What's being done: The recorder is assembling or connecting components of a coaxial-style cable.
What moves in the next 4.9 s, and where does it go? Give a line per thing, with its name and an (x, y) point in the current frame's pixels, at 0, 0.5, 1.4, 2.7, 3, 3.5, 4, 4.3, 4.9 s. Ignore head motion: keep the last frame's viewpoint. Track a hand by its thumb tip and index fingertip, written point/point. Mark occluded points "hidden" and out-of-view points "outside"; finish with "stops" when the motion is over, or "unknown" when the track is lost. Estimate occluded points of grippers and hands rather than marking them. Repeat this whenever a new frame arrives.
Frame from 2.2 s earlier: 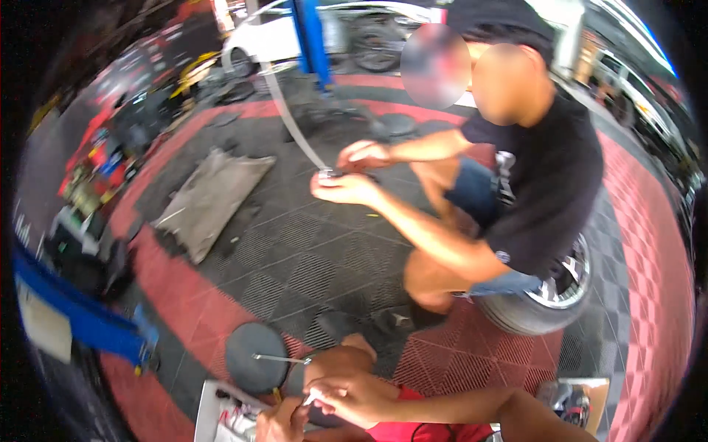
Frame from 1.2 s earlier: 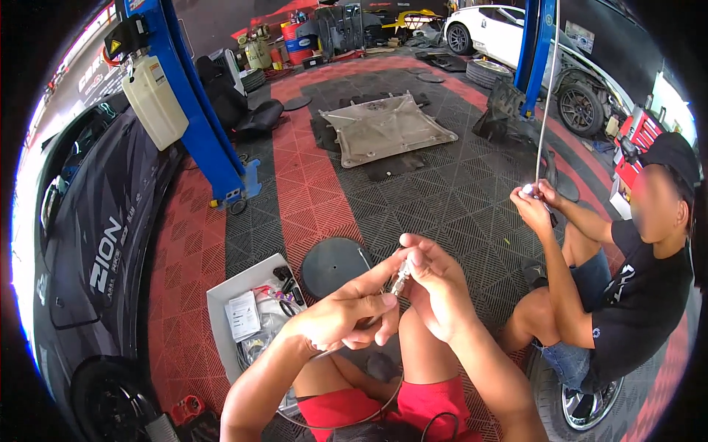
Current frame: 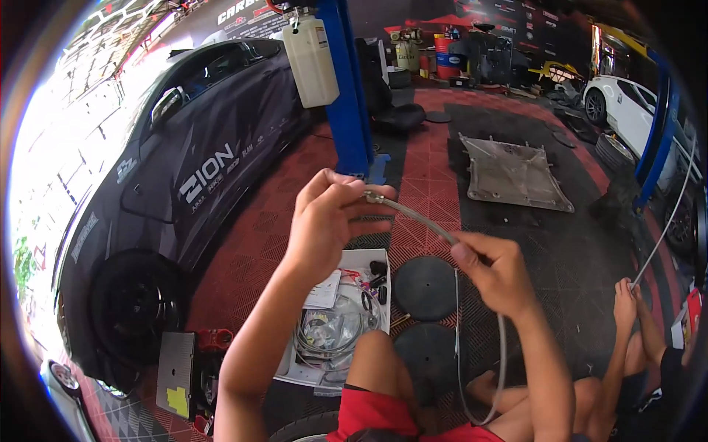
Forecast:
braided silver cable: (502, 370) (554, 358) outside (542, 404) (539, 404) (539, 403) (537, 403) stops
small brass and silver connector fitting: (431, 180) (399, 246) hidden (480, 427) stops
left hand: (353, 180)/(354, 179) (407, 256)/(403, 242) (451, 399)/(455, 396) (511, 391)/(514, 413) (514, 386)/(518, 410) (512, 389)/(519, 413) (509, 387)/(519, 412) (509, 385)/(519, 412) (515, 393)/(515, 419)
right hand: (454, 250)/(450, 240) (486, 243)/(483, 240) (465, 411)/(462, 407) (475, 439)/(484, 431) (481, 434)/(489, 427) stops

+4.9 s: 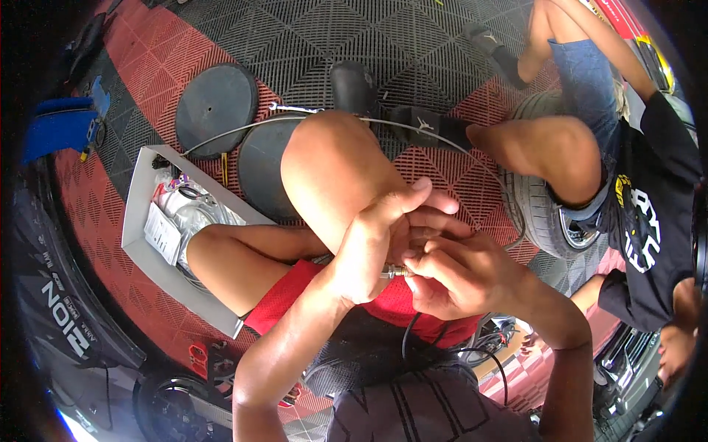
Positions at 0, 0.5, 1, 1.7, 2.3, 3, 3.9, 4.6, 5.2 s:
braided silver cable: (459, 149) (458, 144) (461, 140) (455, 165) (442, 153) (432, 167) (429, 169) (446, 171) (448, 172)
small brass and silver connector fitting: (388, 272) (389, 264) (394, 267) (391, 274) (388, 257) (312, 271) (394, 322) (395, 313) (389, 305)
left hand: (406, 171)/(451, 203) (410, 189)/(445, 188) (416, 185)/(450, 198) (407, 198)/(448, 206) (371, 206)/(434, 223) (314, 276)/(322, 257) (387, 324)/(382, 301) (385, 320)/(384, 301) (363, 310)/(375, 294)
right hand: (412, 283)/(414, 260) (413, 273)/(416, 251) (411, 277)/(416, 255) (408, 279)/(405, 254) (405, 274)/(406, 246) (454, 280)/(448, 259) (427, 300)/(416, 280) (426, 309)/(415, 294) (408, 312)/(403, 293)

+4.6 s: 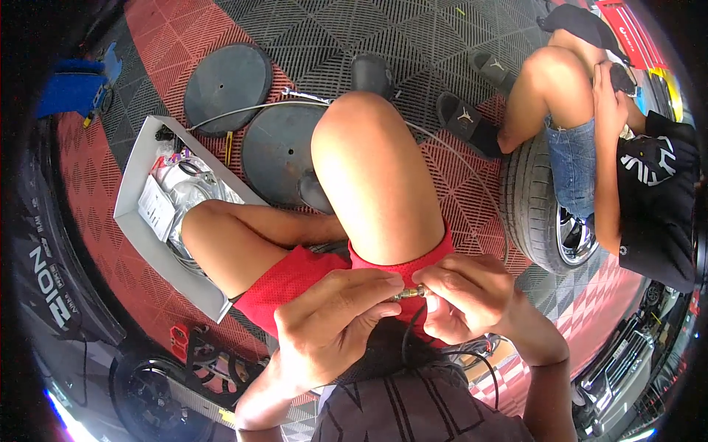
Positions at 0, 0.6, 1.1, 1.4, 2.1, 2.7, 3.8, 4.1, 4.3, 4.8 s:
braided silver cable: (462, 160) (464, 162) (461, 165) (459, 163) (453, 163) (513, 203) (558, 220) (545, 219) (549, 227) (548, 233)
small brass and silver connector fitting: (403, 295) (395, 288) (394, 282) (394, 275) (373, 259) (318, 246) hidden hidden hidden hidden
left hand: (391, 302)/(394, 280) (367, 292)/(384, 274) (355, 292)/(383, 266) (354, 288)/(389, 274) (362, 266)/(368, 247) (318, 252)/(319, 235) (334, 253)/(348, 229) (328, 239)/(345, 225) (341, 250)/(356, 260) (348, 257)/(355, 238)
right hand: (431, 297)/(423, 278) (412, 299)/(410, 277) (407, 294)/(411, 282) (412, 294)/(411, 283) (383, 271)/(386, 259) (362, 265)/(366, 254) (275, 301)/(268, 271) (295, 280)/(276, 270) (310, 286)/(280, 265) (317, 289)/(278, 252)

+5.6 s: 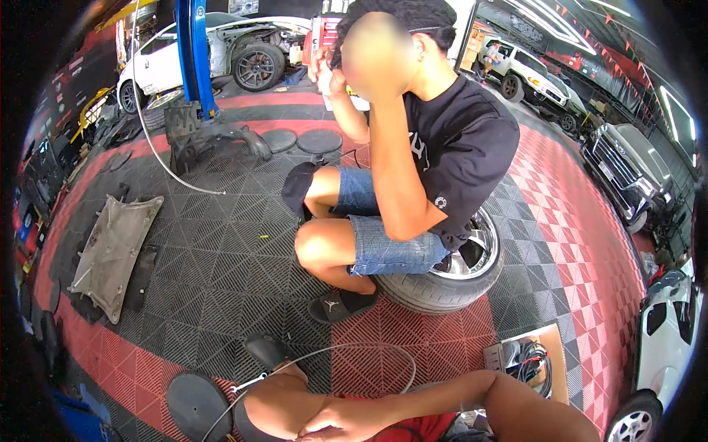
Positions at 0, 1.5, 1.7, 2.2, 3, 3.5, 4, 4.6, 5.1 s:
braided silver cable: (382, 346) (314, 362) (314, 361) (314, 368) (308, 364) (382, 334) (377, 341) (373, 344) (306, 383)
small brass and silver connector fitting: hidden (317, 431) (317, 432) (317, 433) (311, 430) (296, 430) (300, 434) (304, 438) (294, 432)
left hand: outside (322, 433)/(312, 423) (321, 432)/(312, 424) (313, 433)/(309, 426) (315, 431)/(309, 424) (297, 428)/(296, 419) (302, 439)/(301, 432) (303, 436)/(304, 426) (293, 437)/(299, 425)
right hand: outside (347, 420)/(337, 411) (346, 422)/(339, 412) (343, 423)/(343, 423) (343, 424)/(330, 415) (329, 424)/(324, 418) (330, 434)/(321, 428) (329, 434)/(321, 428) (330, 419)/(322, 415)

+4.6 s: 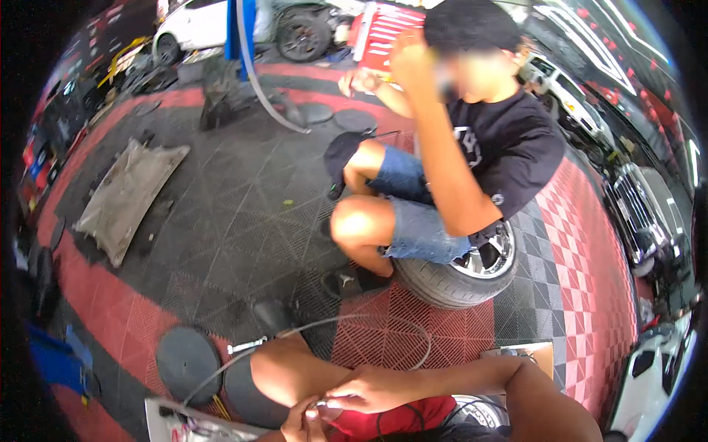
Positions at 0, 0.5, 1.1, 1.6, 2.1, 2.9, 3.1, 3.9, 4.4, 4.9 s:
braided silver cable: (398, 319) (327, 349) (288, 353) (312, 348) (376, 332) (357, 342) (311, 351) (246, 343) (239, 389) outside
small brass and silver connector fitting: (313, 408) (304, 400) (294, 404) (315, 394) (323, 394) (243, 398) (219, 396) (98, 415) (127, 441) (143, 430)
left hand: (314, 406)/(314, 395) (302, 406)/(310, 393) (291, 415)/(302, 399) (311, 404)/(323, 388) (317, 397)/(325, 383) (218, 407)/(222, 384) (215, 411)/(216, 387) (106, 422)/(87, 404) outside/(117, 434) (147, 431)/(141, 418)
right hand: (338, 407)/(330, 399) (345, 390)/(336, 385) (312, 395)/(299, 356) (332, 389)/(323, 359) (332, 390)/(331, 374) (370, 413)/(361, 404) (362, 402)/(358, 396) (157, 377)/(158, 378) outside outside/(141, 431)

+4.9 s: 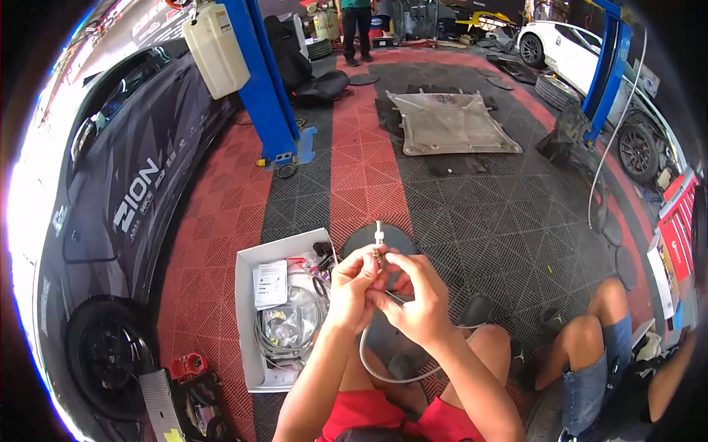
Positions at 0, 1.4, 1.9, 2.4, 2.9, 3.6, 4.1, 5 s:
braided silver cable: (404, 380) (465, 317) (488, 326) (487, 324) (482, 325) (483, 324) (483, 324) (462, 324)
small brass and silver connector fitting: (377, 255) (489, 350) (480, 384) (473, 385) (468, 389) (467, 388) (470, 384) (474, 385)
left hand: (373, 258)/(383, 249) (454, 343)/(455, 331) (451, 387)/(461, 374) (445, 385)/(456, 375) (441, 385)/(450, 379) (446, 384)/(451, 376) (445, 385)/(448, 378) (443, 379)/(453, 373)
right hand: (371, 289)/(389, 256) (486, 360)/(487, 342) (482, 390)/(483, 379) (479, 394)/(479, 381) (478, 395)/(470, 384) (471, 388)/(465, 394) (477, 386)/(471, 382) (477, 389)/(480, 397)

